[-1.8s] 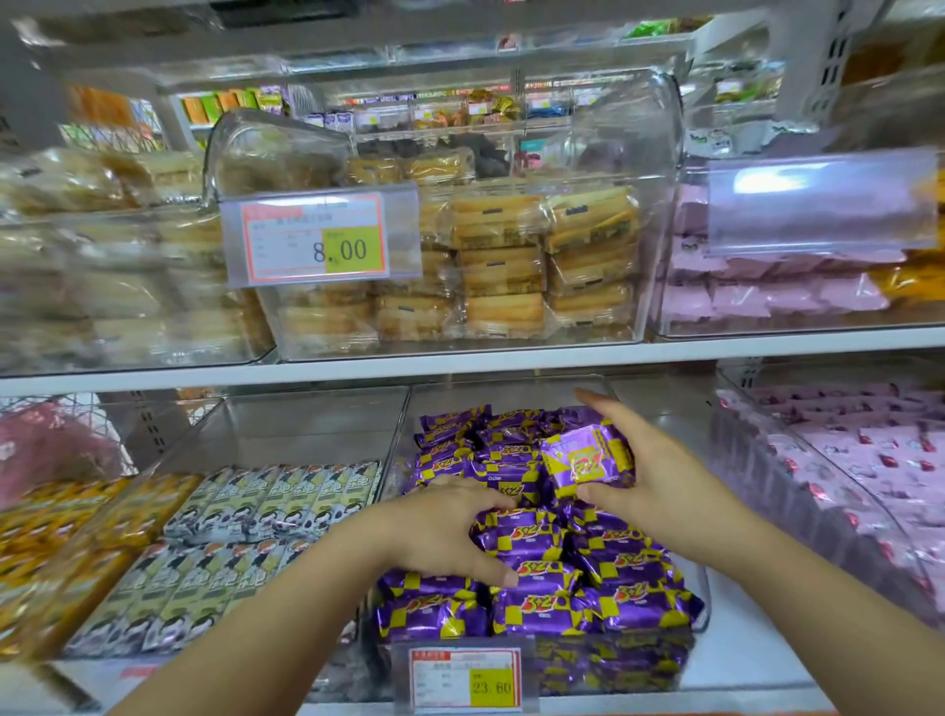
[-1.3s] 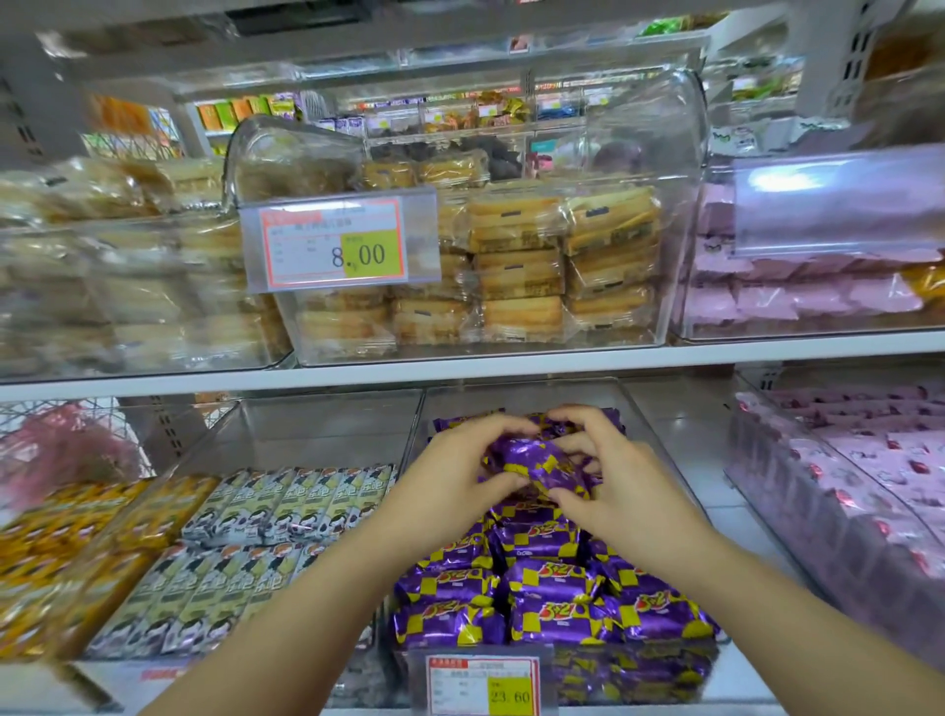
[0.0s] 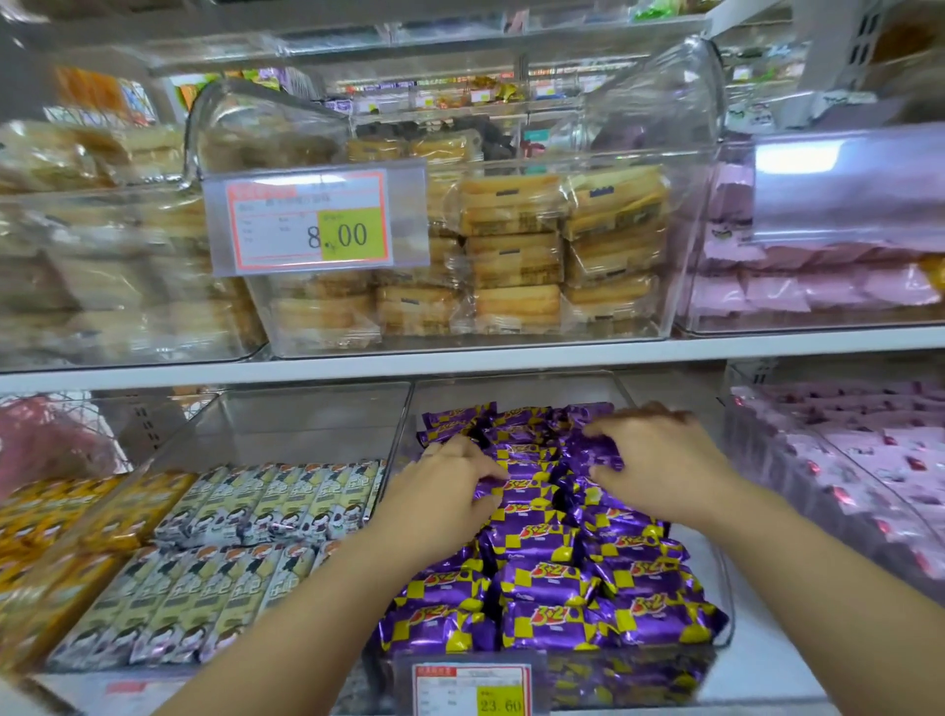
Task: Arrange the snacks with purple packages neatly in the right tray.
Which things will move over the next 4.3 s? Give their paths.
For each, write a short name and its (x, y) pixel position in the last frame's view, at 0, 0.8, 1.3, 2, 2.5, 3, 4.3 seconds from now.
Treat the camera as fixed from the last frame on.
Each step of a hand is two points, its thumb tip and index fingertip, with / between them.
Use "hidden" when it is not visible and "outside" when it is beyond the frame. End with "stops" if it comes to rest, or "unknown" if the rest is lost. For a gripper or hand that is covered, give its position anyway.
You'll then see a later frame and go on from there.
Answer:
purple and yellow snack packet: hidden (635, 531) (655, 566) (574, 631) (559, 588) (547, 589) (550, 638)
left hand: (503, 487)/(514, 460) (558, 642)/(574, 568) (557, 635)/(578, 552) (488, 582)/(515, 553) (489, 591)/(516, 550) (534, 614)/(526, 552) (422, 621)/(445, 575)
right hand: (584, 452)/(570, 413) (614, 553)/(581, 484) (704, 582)/(641, 536) (606, 618)/(577, 591) (573, 607)/(575, 559) (566, 617)/(592, 589) (596, 447)/(555, 412)

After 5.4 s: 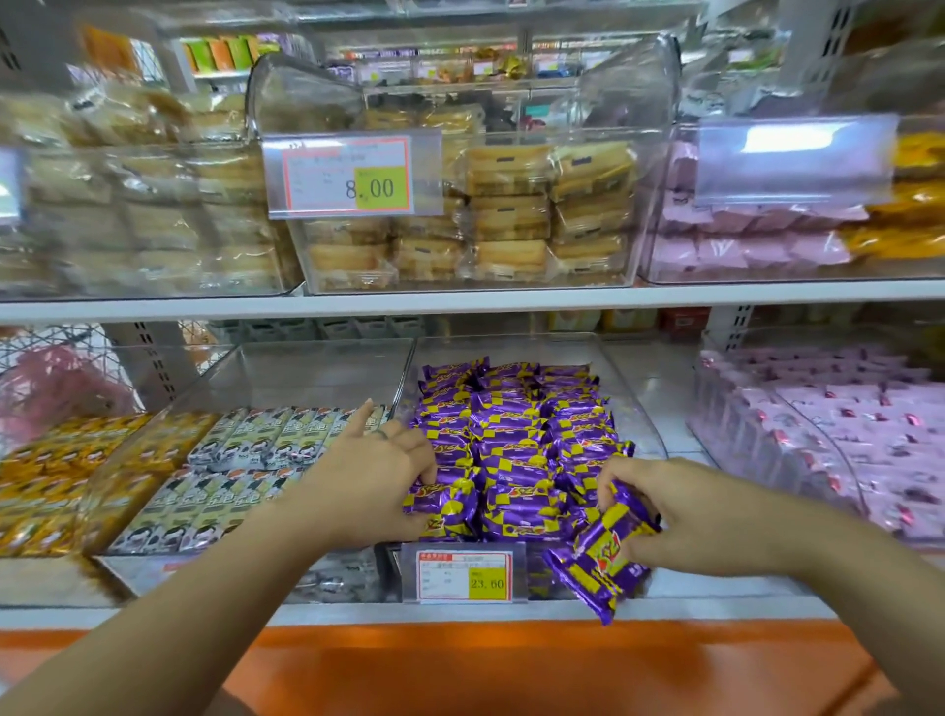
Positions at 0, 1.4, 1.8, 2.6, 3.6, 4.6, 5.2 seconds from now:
purple and yellow snack packet: (605, 551) (452, 524) (421, 529) hidden hidden hidden hidden
left hand: (437, 506)/(435, 474) (416, 489)/(441, 466) (422, 472)/(444, 452) (514, 465)/(498, 419) (609, 500)/(620, 464) (590, 403)/(573, 369) (595, 394)/(587, 372)
right hand: (618, 546)/(603, 516) (460, 524)/(446, 501) (435, 531)/(425, 538) (546, 457)/(524, 439) (638, 436)/(617, 393) (626, 424)/(620, 376) (620, 407)/(602, 369)

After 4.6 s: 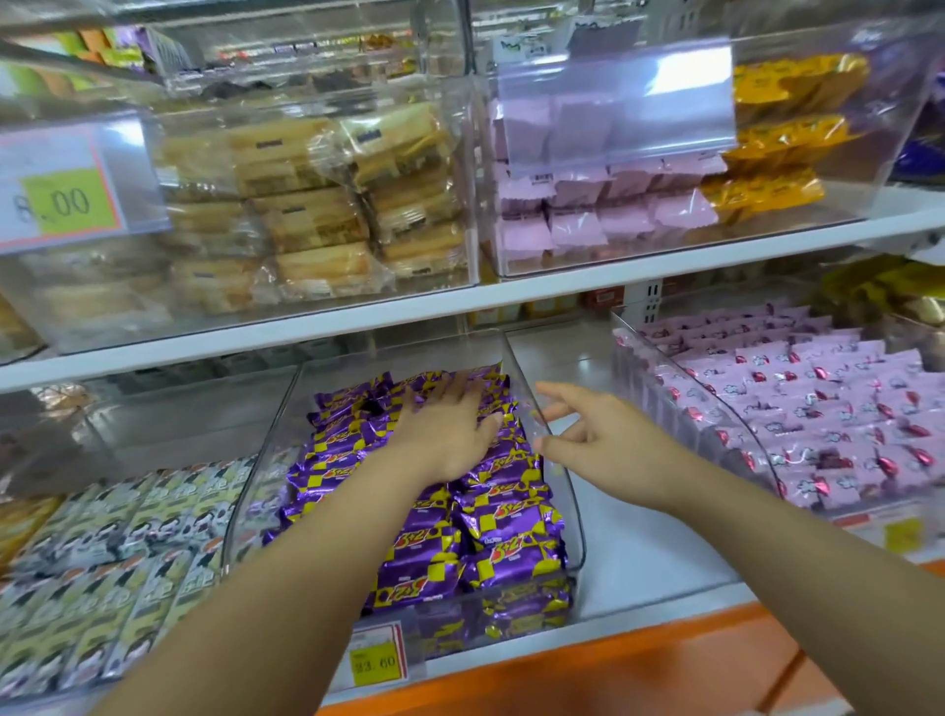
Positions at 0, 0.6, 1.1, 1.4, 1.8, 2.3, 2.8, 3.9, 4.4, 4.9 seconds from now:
left hand: (498, 411)/(480, 374) (506, 397)/(499, 372) (434, 403)/(417, 376) (435, 404)/(435, 377) (333, 411)/(342, 400) (264, 433)/(288, 403) (263, 437)/(287, 405) (266, 435)/(292, 402) (361, 505)/(363, 462) (312, 482)/(347, 450)
right hand: (526, 435)/(518, 379) (523, 414)/(502, 372) (514, 405)/(501, 369) (514, 406)/(501, 368) (409, 427)/(395, 397) (342, 434)/(354, 409) (320, 454)/(321, 427) (333, 408)/(332, 383) (373, 541)/(380, 477) (370, 435)/(377, 404)

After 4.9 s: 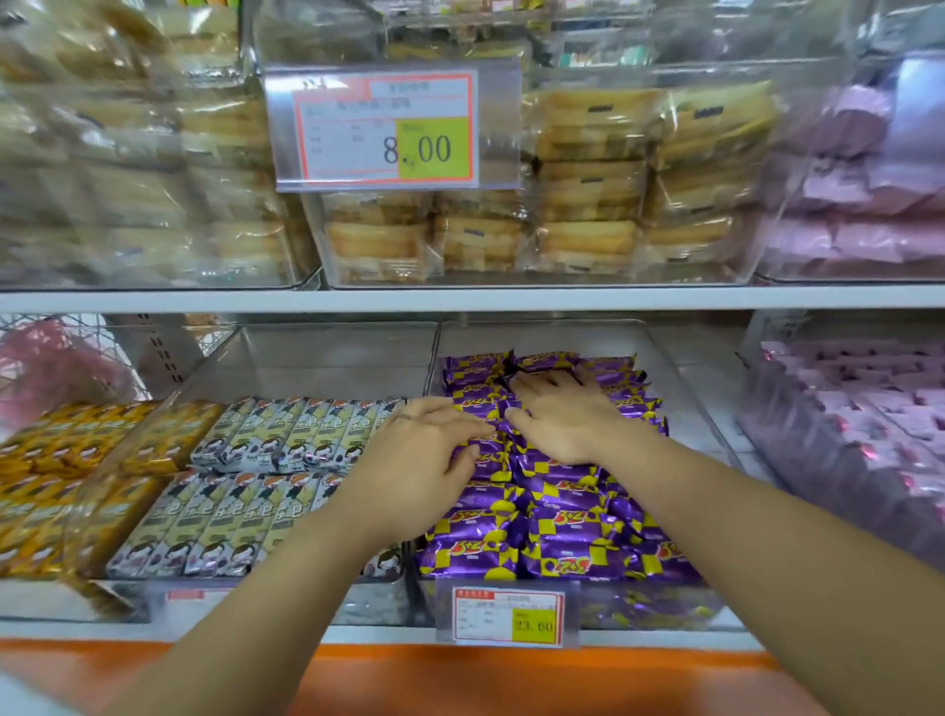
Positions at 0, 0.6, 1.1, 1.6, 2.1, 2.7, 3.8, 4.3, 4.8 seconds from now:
left hand: (479, 442)/(499, 416) (474, 438)/(506, 418) (377, 416)/(406, 384) (310, 537)/(345, 477) (136, 467)/(180, 424) (123, 471)/(171, 422) (59, 495)/(87, 446) (98, 496)/(137, 451) (170, 428)/(192, 393)
right hand: (509, 404)/(509, 374) (564, 383)/(595, 365) (389, 463)/(395, 391) (344, 525)/(355, 500) (253, 419)/(279, 382) (222, 438)/(231, 386) (50, 452)/(105, 388) (74, 453)/(103, 406) (72, 454)/(97, 406)

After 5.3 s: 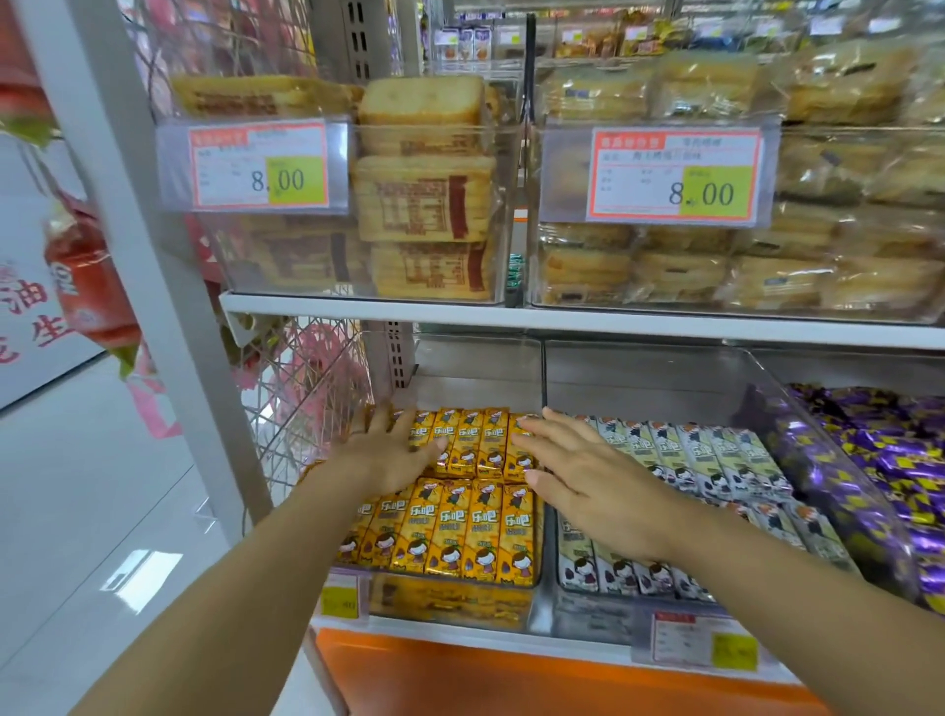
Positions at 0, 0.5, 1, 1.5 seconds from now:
left hand: (443, 433)/(413, 395) (419, 456)/(408, 417) (385, 513)/(382, 460) (431, 536)/(428, 474)
right hand: (523, 464)/(501, 421) (501, 463)/(485, 417) (428, 474)/(436, 433) (507, 556)/(480, 564)

